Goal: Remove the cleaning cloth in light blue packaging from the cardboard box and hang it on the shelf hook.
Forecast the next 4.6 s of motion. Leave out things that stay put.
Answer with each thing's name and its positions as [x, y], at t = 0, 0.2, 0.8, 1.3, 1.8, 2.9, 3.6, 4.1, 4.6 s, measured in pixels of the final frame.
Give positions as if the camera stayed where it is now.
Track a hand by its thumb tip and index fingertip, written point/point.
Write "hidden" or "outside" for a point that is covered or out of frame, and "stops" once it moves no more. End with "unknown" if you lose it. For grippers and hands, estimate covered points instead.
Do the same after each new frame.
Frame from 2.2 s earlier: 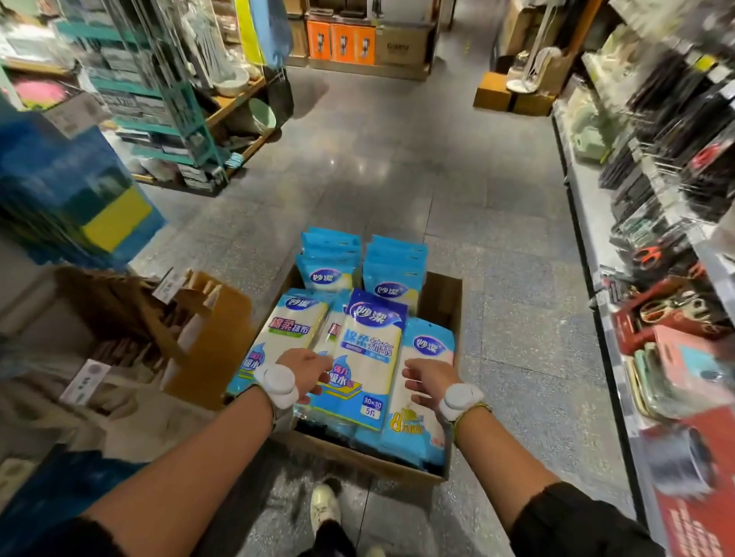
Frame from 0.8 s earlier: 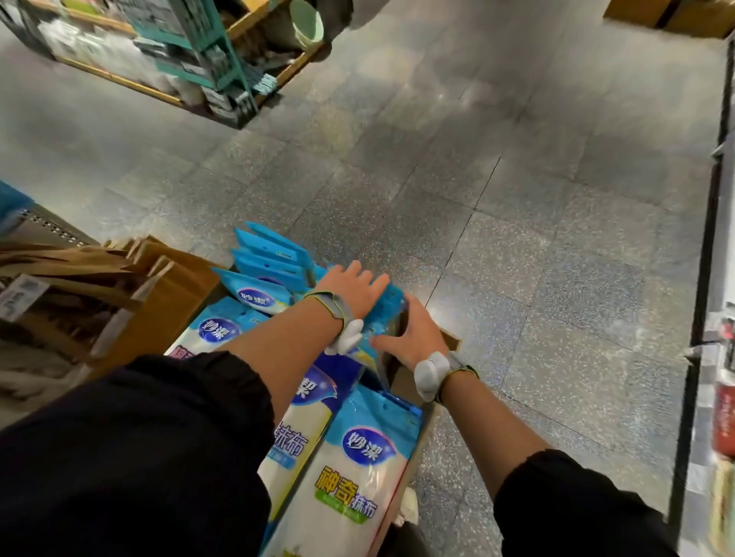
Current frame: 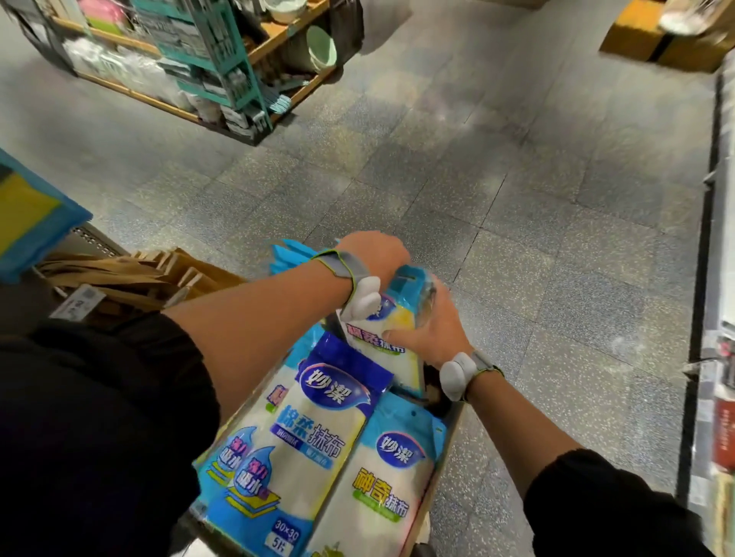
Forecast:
light blue cleaning cloth pack: [385, 336] [375, 318] [154, 346] outside outside outside outside outside outside
left hand: [396, 271]/[393, 268] [391, 239]/[384, 235] [100, 160]/[111, 143] outside outside outside outside outside outside
right hand: [380, 335]/[414, 279] [369, 325]/[416, 266] [131, 315]/[207, 248] outside outside outside outside outside outside

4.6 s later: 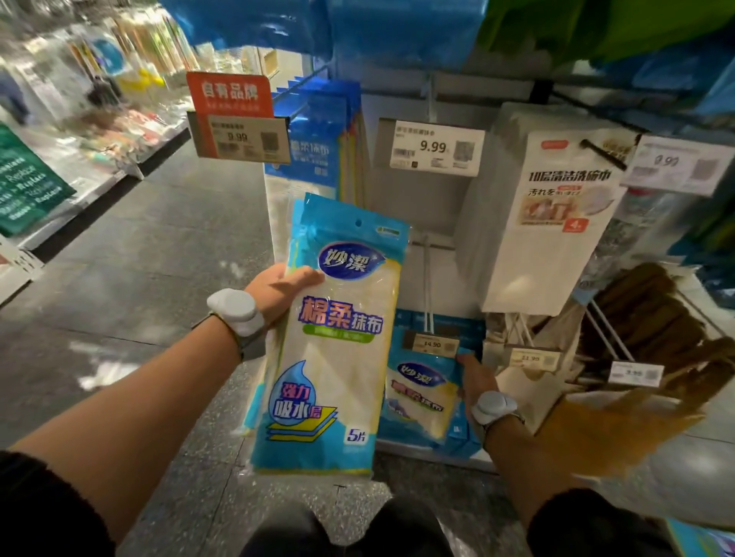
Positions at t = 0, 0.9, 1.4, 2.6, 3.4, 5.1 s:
light blue cleaning cloth pack: [420, 393] [422, 384] [424, 389] [423, 385] [428, 375] [426, 306]
light blue cleaning cloth pack: [333, 339] [341, 335] [349, 331] [354, 330] [360, 332] [453, 424]
left hand: [320, 275]/[323, 276] [336, 275]/[334, 279] [344, 273]/[346, 276] [345, 274]/[352, 273] [354, 276]/[355, 279] [340, 229]/[348, 251]
right hand: [458, 358]/[454, 367] [456, 345]/[452, 353] [450, 343]/[445, 350] [448, 347]/[443, 350] [443, 308]/[439, 321] [467, 370]/[465, 373]

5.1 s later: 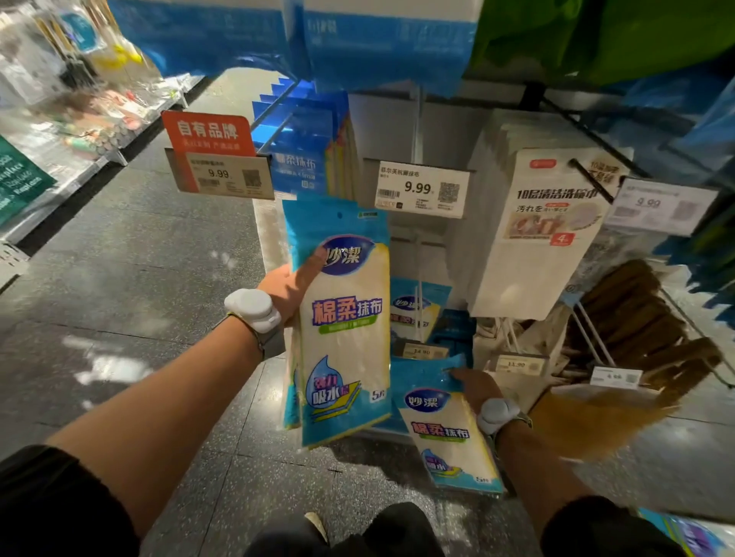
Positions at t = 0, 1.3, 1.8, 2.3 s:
light blue cleaning cloth pack: [442, 427] [428, 393] [424, 387] [425, 328]
light blue cleaning cloth pack: [342, 324] [359, 322] [361, 326] [363, 331]
right hand: [456, 376]/[455, 377] [450, 348]/[444, 354] [442, 338]/[440, 347] [445, 309]/[438, 310]

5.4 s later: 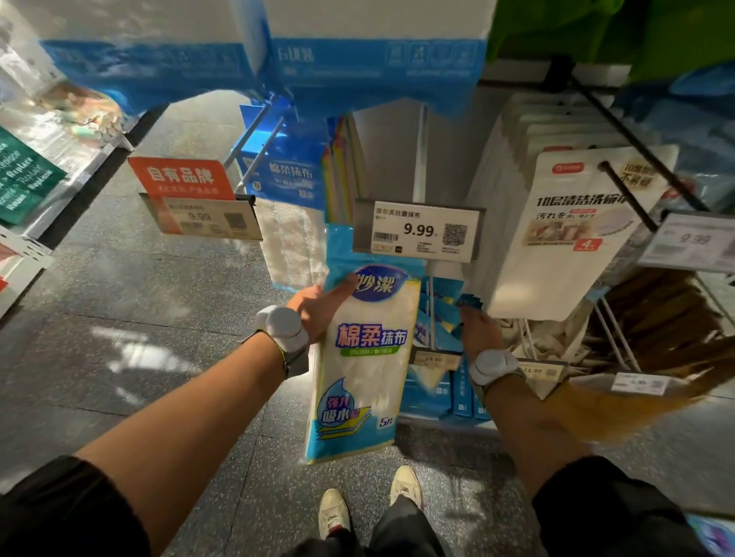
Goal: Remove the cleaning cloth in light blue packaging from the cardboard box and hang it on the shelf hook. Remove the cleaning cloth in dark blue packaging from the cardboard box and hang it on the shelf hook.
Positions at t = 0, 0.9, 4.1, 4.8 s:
light blue cleaning cloth pack: [441, 333] [421, 331] hidden hidden
light blue cleaning cloth pack: [363, 348] [438, 412] [423, 339] [423, 339]
left hand: [363, 276]/[359, 289] [413, 376]/[405, 377] [615, 520]/[588, 502] outside
right hand: [459, 310]/[453, 317] [465, 382]/[457, 387] [698, 550]/[681, 534] outside

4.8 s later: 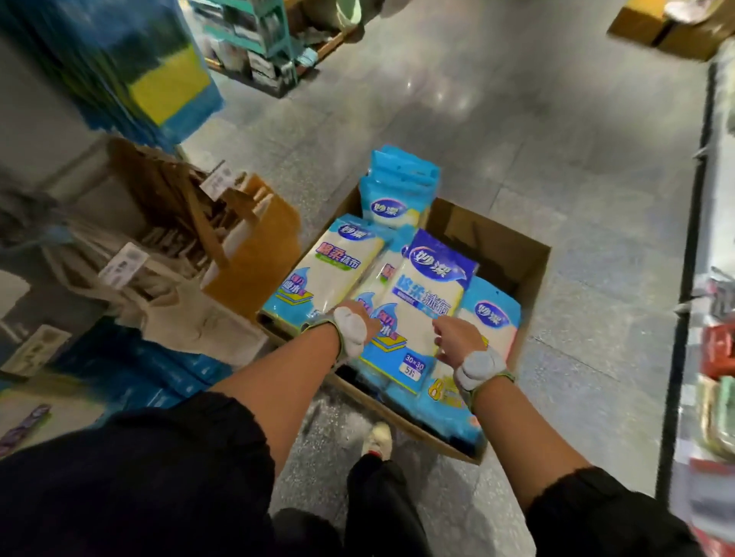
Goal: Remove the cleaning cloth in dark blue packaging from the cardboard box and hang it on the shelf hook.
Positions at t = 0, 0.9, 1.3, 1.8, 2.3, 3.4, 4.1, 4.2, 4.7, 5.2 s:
dark blue cleaning cloth pack: [416, 310] [406, 307] [397, 291] [263, 327] [134, 436] [25, 525] [8, 501] outside outside outside
light blue cleaning cloth pack: [379, 279] [392, 267] [369, 245] [203, 318] outside outside outside outside outside [52, 467]
left hand: [377, 319]/[368, 330] [406, 297]/[376, 289] [391, 280]/[375, 293] [172, 245]/[174, 252] outside outside outside outside outside outside
right hand: [439, 334]/[431, 334] [426, 309]/[424, 319] [415, 249]/[414, 255] [251, 256]/[242, 269] [43, 390]/[65, 387] outside outside outside outside [3, 425]/[16, 430]

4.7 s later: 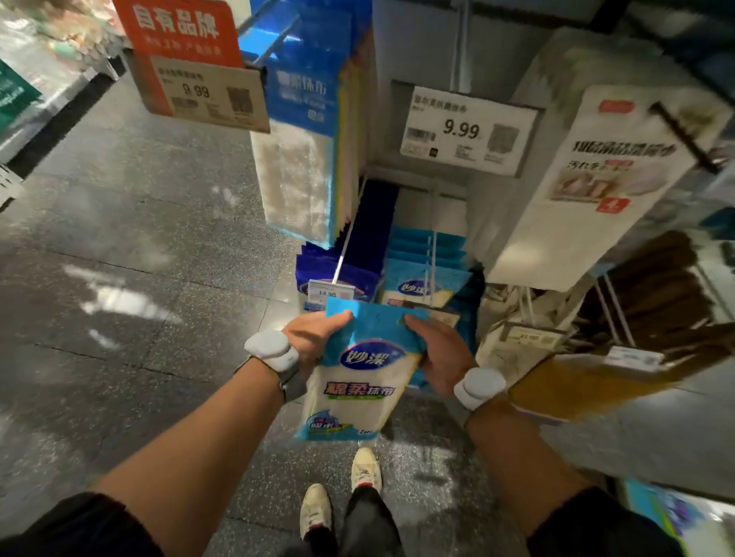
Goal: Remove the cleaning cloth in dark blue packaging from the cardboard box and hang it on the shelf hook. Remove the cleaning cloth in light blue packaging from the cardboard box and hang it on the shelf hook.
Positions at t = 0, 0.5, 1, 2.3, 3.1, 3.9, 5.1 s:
light blue cleaning cloth pack: [361, 377] [413, 364] [414, 340] [421, 330] [421, 317] [421, 317] hidden
left hand: [350, 316]/[354, 324] [389, 322]/[391, 326] [388, 309]/[385, 300] [392, 314]/[390, 290] [456, 343]/[454, 350] outside outside
right hand: [404, 319]/[394, 321] [450, 332]/[442, 337] [440, 311]/[434, 308] [450, 285]/[442, 289] [507, 344]/[488, 350] outside outside

